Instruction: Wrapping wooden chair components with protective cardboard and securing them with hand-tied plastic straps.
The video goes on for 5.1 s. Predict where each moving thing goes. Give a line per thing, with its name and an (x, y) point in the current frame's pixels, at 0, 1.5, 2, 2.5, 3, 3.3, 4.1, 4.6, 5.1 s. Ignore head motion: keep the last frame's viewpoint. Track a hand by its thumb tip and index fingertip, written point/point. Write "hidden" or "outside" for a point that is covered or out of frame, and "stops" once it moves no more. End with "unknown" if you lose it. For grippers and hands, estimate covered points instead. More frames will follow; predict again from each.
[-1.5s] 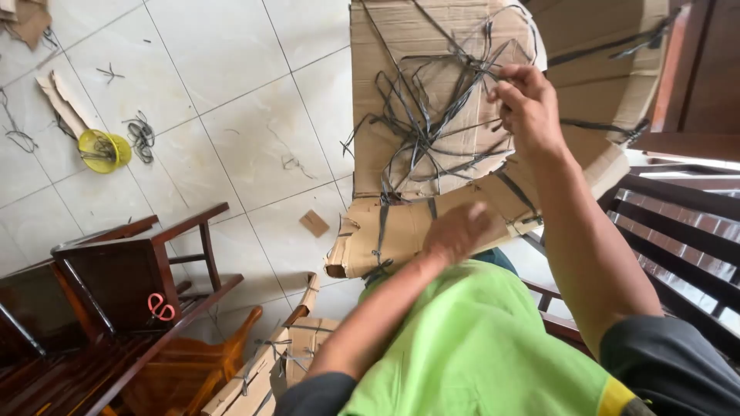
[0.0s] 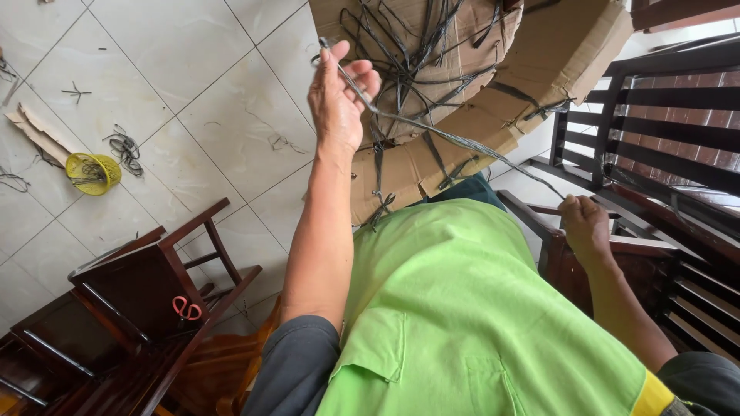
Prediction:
black plastic strap: (445, 136) (489, 138) (487, 154) (477, 183) (470, 198) (471, 187) (514, 168) (514, 166) (532, 155)
left hand: (327, 56)/(347, 46) (458, 87)/(456, 84) (446, 128)/(435, 130) (443, 123)/(438, 129) (450, 114)/(449, 126) (444, 117)/(438, 116) (498, 139)/(516, 140) (523, 133)/(512, 131) (517, 151)/(529, 155)
right hand: (569, 197)/(560, 215) (525, 197)/(523, 208) (517, 189)/(523, 205) (509, 190)/(505, 185) (487, 186)/(488, 182) (486, 193)/(492, 191) (515, 200)/(515, 205) (534, 191)/(529, 194) (560, 138)/(554, 152)

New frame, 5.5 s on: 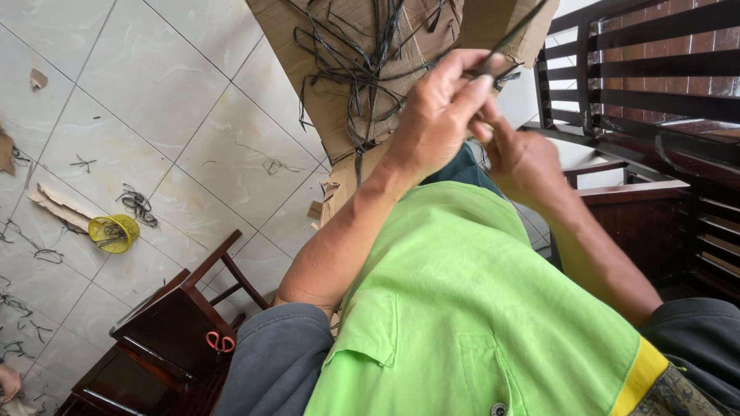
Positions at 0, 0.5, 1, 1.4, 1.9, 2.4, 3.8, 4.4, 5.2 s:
black plastic strap: (486, 72) (505, 121) (471, 128) (461, 142) (464, 132) (458, 130) (482, 116) (469, 109) (468, 108)
left hand: (484, 82)/(501, 62) (475, 63)/(482, 39) (469, 118)/(465, 124) (474, 147)/(476, 151) (465, 124)/(464, 137) (453, 135)/(460, 127) (477, 124)/(475, 124) (478, 117)/(477, 118) (456, 124)/(454, 95)
right hand: (486, 139)/(481, 95) (476, 124)/(476, 154) (489, 150)/(491, 139) (466, 134)/(473, 134) (465, 151)/(473, 113) (469, 134)/(466, 131) (505, 99)/(506, 103) (486, 115)/(476, 99) (471, 112)/(475, 110)

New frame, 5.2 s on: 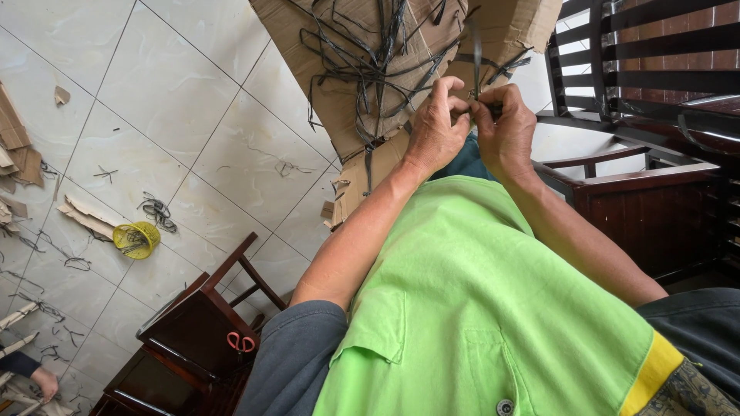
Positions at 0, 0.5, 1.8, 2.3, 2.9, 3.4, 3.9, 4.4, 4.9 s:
cardboard-wrapped wooden armchair: (416, 72) (416, 72) (416, 72) (416, 72) (416, 72) (416, 72) (396, 58) (393, 61) (399, 63)
black plastic strap: (475, 98) (465, 105) (461, 125) (459, 129) (452, 129) (452, 129) (454, 137) (470, 134) (471, 137)
left hand: (464, 115)/(460, 86) (459, 116)/(465, 90) (430, 133)/(426, 134) (442, 130)/(439, 136) (389, 203)/(375, 178) (404, 204)/(384, 178) (392, 219)/(377, 176) (226, 229)/(227, 228) (256, 229)/(259, 224)
right hand: (479, 101)/(482, 99) (474, 115)/(470, 109) (488, 120)/(486, 123) (487, 133)/(485, 140) (511, 151)/(509, 154) (517, 233)/(518, 233) (434, 168)/(455, 153) (420, 156)/(437, 159) (421, 155)/(433, 161)

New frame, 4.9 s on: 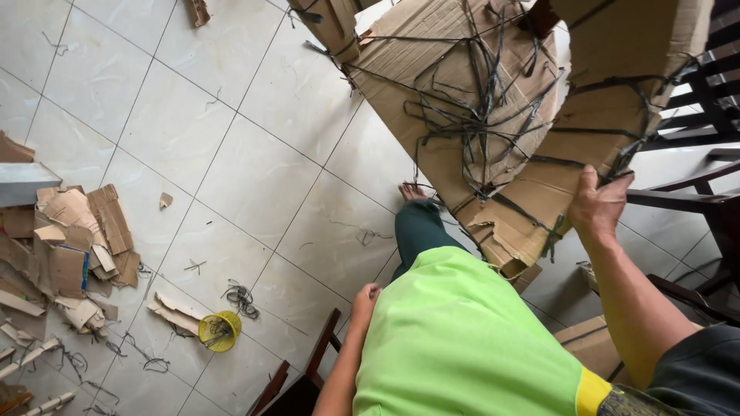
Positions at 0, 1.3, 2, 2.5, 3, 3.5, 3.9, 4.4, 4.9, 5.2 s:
cardboard-wrapped wooden armchair: (520, 104) (494, 114) (488, 96) (495, 92) (497, 93) (477, 112) stops
black plastic strap: (630, 148) (614, 178) hidden hidden hidden hidden hidden hidden hidden hidden
black plastic strap: hidden hidden hidden hidden (446, 63) (417, 25) outside outside outside outside
left hand: (382, 288)/(380, 285) outside outside outside outside outside (357, 31)/(357, 41) outside outside outside
right hand: (592, 169)/(606, 173) (582, 172)/(614, 189) (352, 174)/(358, 174) (413, 66)/(423, 73) (437, 30)/(445, 35) (382, 10)/(379, 12) outside (393, 46)/(388, 57) outside outside

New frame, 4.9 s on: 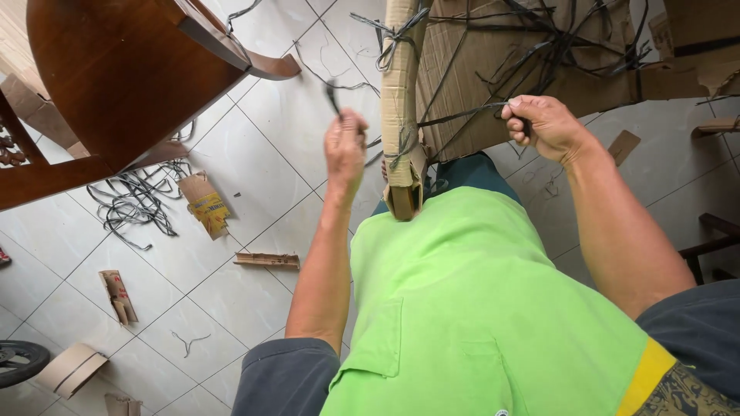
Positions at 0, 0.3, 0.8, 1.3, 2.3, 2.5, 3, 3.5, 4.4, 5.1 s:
black plastic strap: (434, 120) (441, 115) (447, 119) (460, 106) (450, 115) (449, 122) stops
left hand: (345, 110)/(367, 128) (420, 106)/(421, 127) (447, 133)/(451, 141) (442, 118)/(443, 119) (456, 125)/(454, 126) (454, 130)/(443, 123) (460, 132)/(446, 127) (457, 130)/(452, 131) (446, 135)/(449, 129) (450, 136)/(452, 133)
right hand: (510, 102)/(505, 115) (488, 106)/(482, 119) (446, 116)/(450, 114) (488, 104)/(481, 122) (454, 119)/(452, 123) (451, 122)/(449, 124) (445, 127)/(444, 129) (454, 122)/(457, 111) (460, 111)/(460, 113) (452, 114)/(453, 118)

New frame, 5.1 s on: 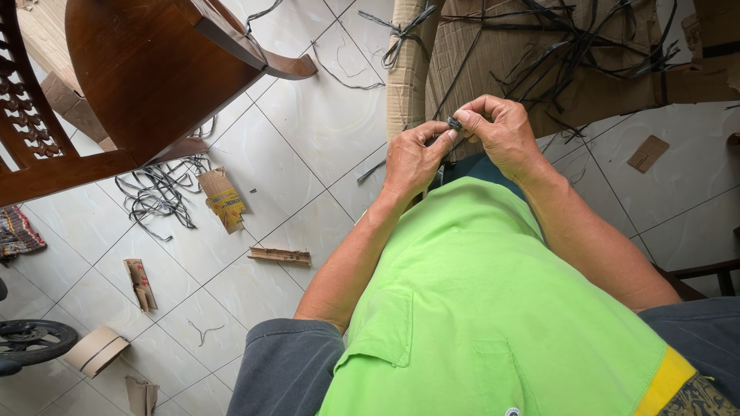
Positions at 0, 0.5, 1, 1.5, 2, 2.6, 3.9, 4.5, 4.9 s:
black plastic strap: (453, 124) (455, 125) (451, 125) (460, 126) (455, 148) (465, 157) (449, 206) (437, 98) (439, 114)
left hand: (453, 133)/(455, 130) (450, 131)/(456, 134) (451, 131)/(454, 131) (455, 133)/(460, 137) (448, 142)/(453, 152) (451, 164)/(453, 175) (408, 131)/(407, 132) (360, 101)/(369, 101) (385, 110)/(392, 106)
right hand: (457, 111)/(458, 115) (456, 112)/(457, 117) (456, 120)/(449, 113) (468, 107)/(454, 108) (459, 138)/(460, 144) (478, 138)/(481, 150) (424, 116)/(419, 123) (485, 113)/(476, 113) (474, 138)/(454, 121)

